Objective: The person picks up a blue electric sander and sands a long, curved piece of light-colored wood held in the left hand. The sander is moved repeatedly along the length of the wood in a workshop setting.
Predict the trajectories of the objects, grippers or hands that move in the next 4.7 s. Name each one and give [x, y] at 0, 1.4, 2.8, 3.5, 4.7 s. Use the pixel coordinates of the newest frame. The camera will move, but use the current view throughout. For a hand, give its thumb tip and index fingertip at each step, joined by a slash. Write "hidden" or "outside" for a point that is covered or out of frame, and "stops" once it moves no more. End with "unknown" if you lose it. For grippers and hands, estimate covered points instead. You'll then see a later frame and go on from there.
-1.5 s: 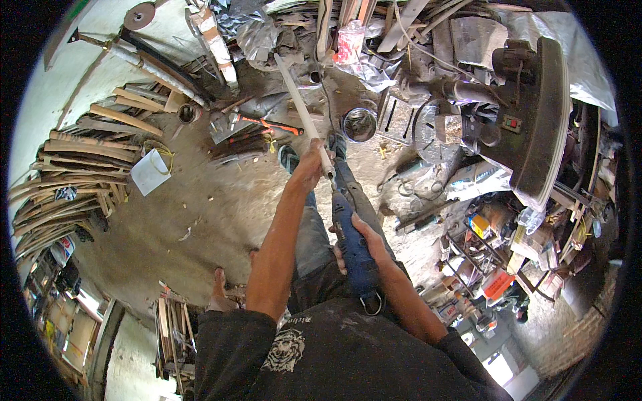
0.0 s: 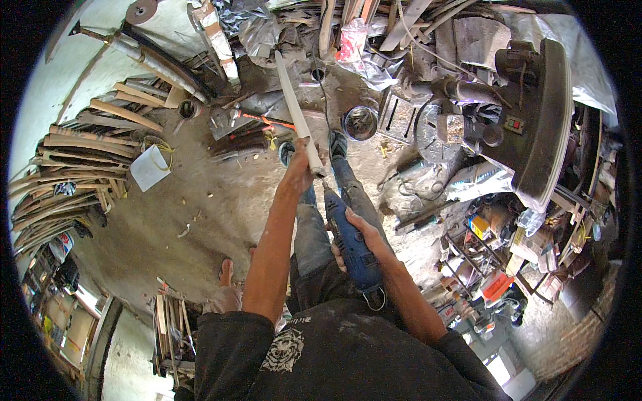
long curved light wooden sheath: [297, 113] [298, 110] [298, 112] [298, 112] [304, 74]
blue electric rotary sander: [352, 244] [350, 242] [351, 243] [353, 247] [375, 259]
left hand: [303, 136]/[316, 146] [308, 133]/[318, 142] [298, 136]/[318, 144] [299, 132]/[315, 139] [297, 47]/[312, 63]
right hand: [350, 210]/[329, 230] [350, 211]/[330, 228] [349, 209]/[329, 229] [355, 216]/[332, 235] [381, 227]/[356, 242]

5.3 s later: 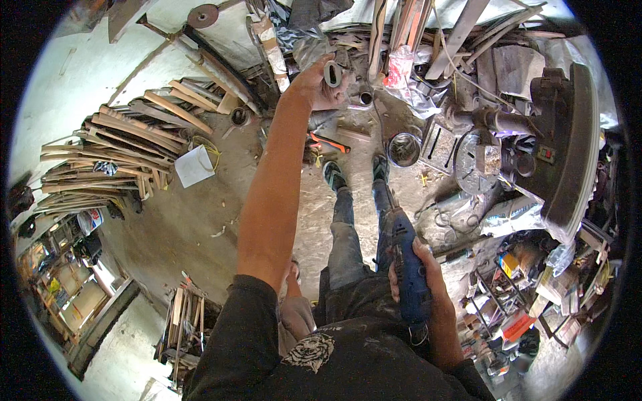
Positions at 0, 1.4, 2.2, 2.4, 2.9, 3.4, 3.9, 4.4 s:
long curved light wooden sheath: [332, 74] [340, 82] [361, 131] [360, 130] [357, 131] [355, 126] [357, 130] [357, 133]
blue electric rotary sander: [407, 269] [408, 267] [393, 258] [391, 257] [390, 255] [395, 271] [389, 260] [390, 257]
left hand: [331, 56]/[340, 67] [341, 63]/[348, 77] [368, 140]/[374, 151] [365, 141]/[374, 153] [366, 144]/[372, 158] [358, 134]/[368, 145] [364, 139]/[371, 152] [362, 145]/[372, 159]
right hand: [419, 239]/[391, 253] [418, 236]/[391, 247] [398, 229]/[382, 247] [395, 226]/[380, 247] [393, 226]/[379, 247] [399, 238]/[382, 259] [392, 226]/[378, 246] [393, 225]/[379, 250]

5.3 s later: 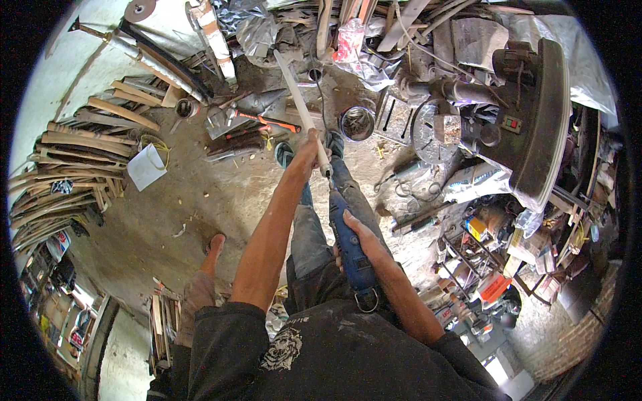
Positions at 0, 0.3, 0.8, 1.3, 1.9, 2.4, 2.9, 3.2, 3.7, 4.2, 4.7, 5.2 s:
long curved light wooden sheath: [304, 112] [305, 112] [275, 67] [287, 77] [292, 118] [294, 122] stops
blue electric rotary sander: [350, 245] [344, 245] [376, 243] [376, 251] [352, 258] [347, 254] [342, 248] [341, 249] [346, 249] [335, 252] [339, 253] [342, 249]
left hand: [310, 127]/[322, 142] [312, 127]/[323, 141] [265, 46]/[283, 58] [294, 82]/[302, 79] [314, 150]/[312, 150] [317, 152]/[314, 154] [315, 155]/[315, 160] [315, 157]/[314, 162] [312, 155]/[311, 161] [320, 155]/[318, 161] [316, 153]/[316, 158] [311, 156]/[310, 160]
right hand: [349, 211]/[337, 235] [345, 215]/[335, 230] [385, 215]/[366, 241] [383, 219]/[365, 244] [348, 226]/[338, 251] [342, 221]/[331, 244] [342, 214]/[322, 234] [340, 215]/[320, 234] [344, 214]/[320, 234] [335, 217]/[322, 241] [338, 217]/[325, 241] [338, 217]/[323, 236]

